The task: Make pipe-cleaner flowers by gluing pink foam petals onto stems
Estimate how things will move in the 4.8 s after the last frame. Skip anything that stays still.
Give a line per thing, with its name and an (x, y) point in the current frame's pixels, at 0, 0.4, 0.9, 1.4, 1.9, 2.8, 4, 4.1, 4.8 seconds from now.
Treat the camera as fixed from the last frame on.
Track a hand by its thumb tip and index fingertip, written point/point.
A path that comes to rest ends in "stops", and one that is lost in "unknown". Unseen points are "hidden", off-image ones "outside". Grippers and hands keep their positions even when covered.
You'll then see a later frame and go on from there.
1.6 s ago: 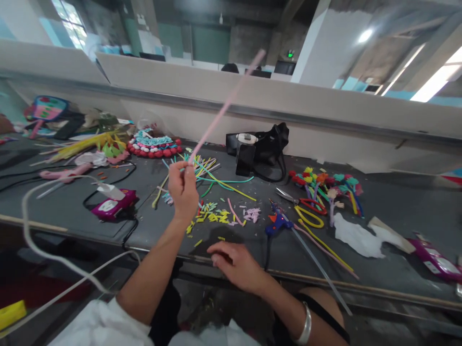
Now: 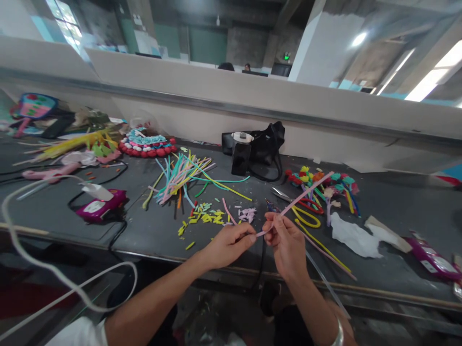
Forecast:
long pink pipe cleaner: (295, 203) (283, 212) (258, 215) (243, 226) (238, 229) (238, 231) (189, 184) stops
teal green pipe cleaner: (224, 181) (224, 181) (224, 181) (224, 181) (224, 181) hidden (234, 149) (263, 178) (231, 242)
left hand: (255, 237)/(254, 243) (208, 190)/(210, 192) (190, 187)/(190, 176) (183, 179)/(187, 172) (192, 181)/(195, 179) (179, 173)/(175, 176) (217, 189)/(212, 191) (241, 209)/(236, 211) (234, 202)/(236, 207)
right hand: (276, 215)/(268, 216) (278, 212)/(270, 214) (255, 213)/(247, 218) (238, 221)/(234, 227) (232, 227)/(229, 231) (233, 227)/(230, 230) (224, 178)/(221, 176) (248, 184)/(242, 183) (233, 234)/(227, 249)

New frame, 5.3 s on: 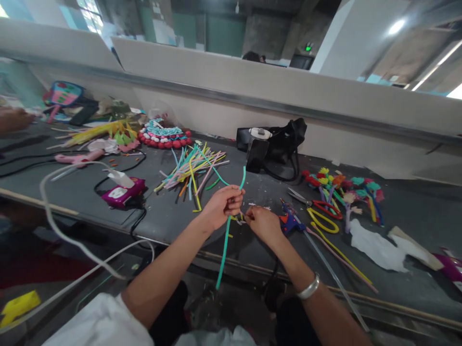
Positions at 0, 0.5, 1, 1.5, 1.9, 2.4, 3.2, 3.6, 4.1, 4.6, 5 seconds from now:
teal green pipe cleaner: (229, 226) (229, 237) (239, 225) (244, 211) (247, 214) (247, 235) (252, 242) (250, 222) (244, 219) (264, 225) (265, 224)
left hand: (244, 194)/(242, 195) (261, 211)/(257, 216) (258, 202)/(258, 206) (256, 198)/(252, 200) (256, 198)/(258, 200) (266, 215)/(263, 217) (269, 229)/(271, 234) (260, 210)/(259, 210) (259, 208)/(256, 211) (263, 226)/(262, 233) (266, 228)/(265, 235)
right hand: (247, 216)/(246, 219) (263, 207)/(259, 204) (273, 206)/(269, 209) (258, 216)/(253, 218) (256, 218)/(251, 221) (272, 217)/(268, 218) (267, 220)/(267, 228) (263, 218)/(258, 220) (262, 226)/(259, 227) (277, 221)/(272, 222) (277, 222)/(272, 222)

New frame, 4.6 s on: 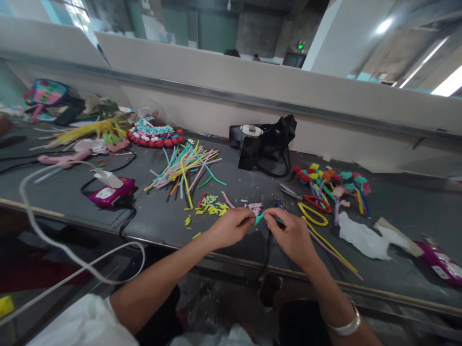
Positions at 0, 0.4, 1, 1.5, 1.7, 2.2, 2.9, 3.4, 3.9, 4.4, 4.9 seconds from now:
teal green pipe cleaner: (256, 221) (257, 220) (223, 196) (224, 198) (225, 196) (234, 200) (241, 206) (251, 215) (250, 217) (225, 238) (240, 224)
short pink pipe cleaner: (228, 201) (228, 201) (236, 210) (243, 198) (245, 202) (251, 214) (255, 209) (257, 212) (254, 217) (255, 217) (250, 218)
left hand: (253, 221)/(253, 228) (256, 223)/(255, 230) (231, 188)/(231, 194) (233, 191)/(234, 195) (235, 190)/(235, 195) (244, 197)/(244, 202) (250, 209)/(244, 215) (252, 217)/(255, 218) (248, 222)/(248, 229) (255, 217)/(253, 224) (247, 217)/(250, 224)
right hand: (267, 216)/(262, 217) (267, 217)/(262, 217) (254, 204)/(251, 207) (256, 207)/(254, 209) (261, 212)/(260, 216) (265, 220)/(266, 224) (268, 213)/(264, 199) (259, 215)/(258, 217) (259, 219)/(256, 217) (261, 216)/(256, 221) (256, 226)/(251, 229)

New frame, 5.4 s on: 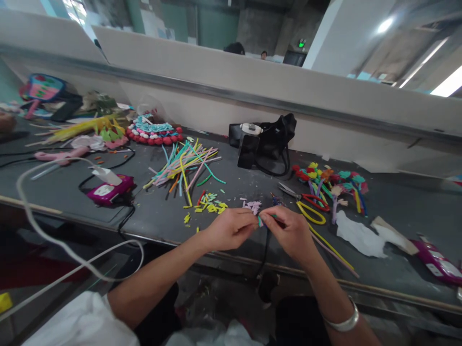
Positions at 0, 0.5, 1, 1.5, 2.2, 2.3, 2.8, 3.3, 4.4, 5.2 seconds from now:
teal green pipe cleaner: (256, 222) (243, 218) (251, 218) (255, 223) (234, 227) (234, 226) (254, 222) (235, 230) (240, 221) (222, 231)
left hand: (254, 226)/(253, 235) (253, 215)/(256, 218) (249, 221)/(251, 227) (256, 225)/(257, 231) (254, 214)/(255, 219) (251, 212)/(254, 217) (250, 223)/(253, 230) (258, 231)/(254, 235) (256, 218)/(257, 219) (251, 208)/(248, 216)
right hand: (264, 216)/(261, 219) (259, 216)/(259, 226) (261, 223)/(258, 230) (262, 217)/(263, 223) (257, 218)/(255, 229) (255, 221)/(253, 230) (261, 216)/(261, 230) (265, 218)/(261, 206) (254, 221)/(257, 223) (259, 214)/(259, 220)

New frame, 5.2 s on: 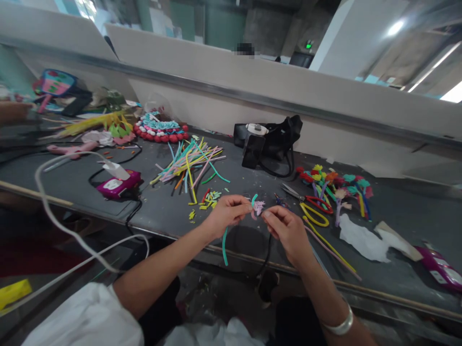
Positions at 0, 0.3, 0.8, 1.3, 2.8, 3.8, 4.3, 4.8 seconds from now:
teal green pipe cleaner: (227, 228) (229, 229) (229, 230) (231, 234) (235, 224) (247, 222) (225, 238) (229, 246)
short pink pipe cleaner: (256, 214) (256, 215) (257, 218) (263, 228) (259, 217) (261, 216) (258, 220) (263, 223)
left hand: (256, 207)/(253, 214) (258, 208)/(253, 213) (259, 212)/(255, 217) (263, 227)/(262, 233) (257, 219)/(256, 226) (256, 218)/(256, 217) (257, 219)/(254, 223) (257, 227)/(261, 228)

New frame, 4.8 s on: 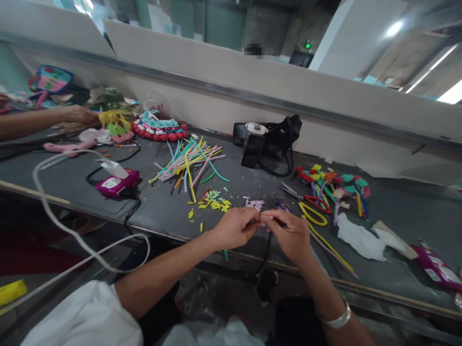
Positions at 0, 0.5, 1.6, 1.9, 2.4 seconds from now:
teal green pipe cleaner: (228, 245) (223, 246) (238, 241) (237, 245) (230, 242)
left hand: (256, 225)/(259, 227) (258, 224)/(260, 226) (258, 222)/(260, 224) (258, 220)/(259, 223) (257, 215)/(257, 216)
right hand: (264, 217)/(260, 218) (263, 214)/(264, 218) (260, 215)/(268, 224) (258, 217)/(262, 226) (265, 215)/(262, 213)

